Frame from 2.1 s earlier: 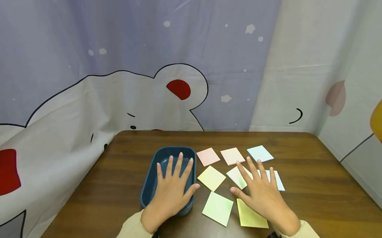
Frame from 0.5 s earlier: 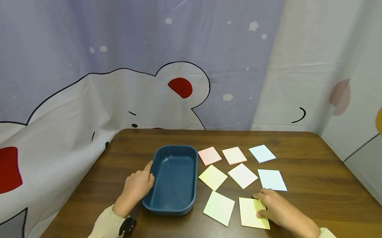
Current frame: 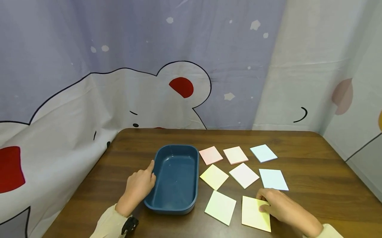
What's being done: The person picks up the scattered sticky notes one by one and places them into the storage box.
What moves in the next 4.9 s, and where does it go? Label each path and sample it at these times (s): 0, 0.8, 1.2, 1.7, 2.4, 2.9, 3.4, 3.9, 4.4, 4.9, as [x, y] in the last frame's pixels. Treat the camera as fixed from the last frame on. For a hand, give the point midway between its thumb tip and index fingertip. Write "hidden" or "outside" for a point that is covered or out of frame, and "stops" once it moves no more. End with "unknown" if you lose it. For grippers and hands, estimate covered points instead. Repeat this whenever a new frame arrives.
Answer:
yellow sticky note pad: [255, 214] [252, 210] [238, 195] [215, 183] [182, 180] [174, 187] [172, 193] stops
right hand: [257, 206] [253, 197] [240, 182] [219, 172] [187, 169] [176, 176] [174, 183] [175, 184] [174, 180] [179, 174]

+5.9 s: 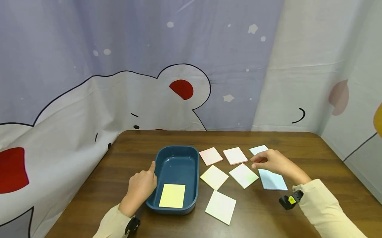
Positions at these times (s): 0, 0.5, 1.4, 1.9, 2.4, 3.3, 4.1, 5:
light blue sticky note pad: [273, 179] [273, 179] [273, 180] [274, 180] [275, 181] [252, 171] [217, 167] [182, 176]
right hand: [250, 164] [271, 173] [271, 176] [272, 177] [276, 172] [254, 160] [221, 156] [186, 163]

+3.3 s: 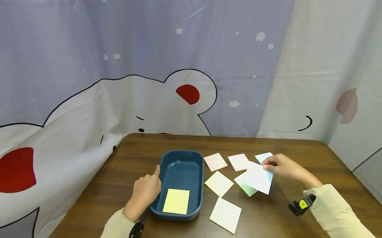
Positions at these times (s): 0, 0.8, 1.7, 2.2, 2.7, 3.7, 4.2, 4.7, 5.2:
light blue sticky note pad: [258, 178] [223, 173] [187, 180] [180, 190] [178, 200] [181, 203] stops
right hand: [260, 166] [227, 162] [191, 168] [183, 177] [181, 186] [182, 192] [181, 188] [189, 179] [219, 171]

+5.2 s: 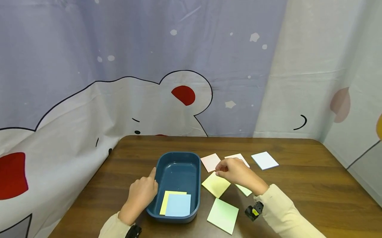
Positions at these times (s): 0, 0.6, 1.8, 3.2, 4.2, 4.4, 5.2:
pale green sticky note pad: [246, 183] [246, 183] [246, 183] [245, 183] [244, 180] [243, 179] [220, 169]
right hand: [216, 172] [249, 180] [251, 186] [248, 183] [250, 172] [248, 169] [226, 160]

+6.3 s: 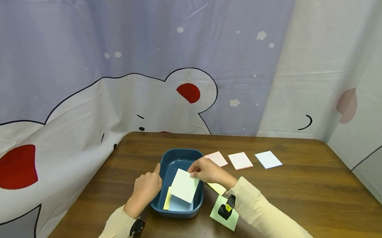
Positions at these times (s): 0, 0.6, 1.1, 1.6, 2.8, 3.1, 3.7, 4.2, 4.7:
pale green sticky note pad: [185, 186] [181, 195] [181, 197] stops
right hand: [190, 173] [184, 182] [184, 185] [185, 185] [188, 179] [195, 176] [211, 184] [221, 196] [227, 207]

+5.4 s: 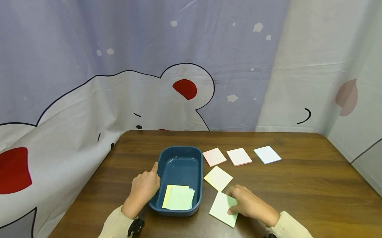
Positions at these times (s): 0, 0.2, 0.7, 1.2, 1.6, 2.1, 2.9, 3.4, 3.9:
pale green sticky note pad: [224, 209] [224, 209] [225, 209] [225, 209] [225, 210] [224, 195] [204, 182] [190, 182] [183, 188]
right hand: [227, 205] [227, 204] [228, 205] [227, 196] [226, 194] [226, 180] [209, 168] [194, 168] [185, 173]

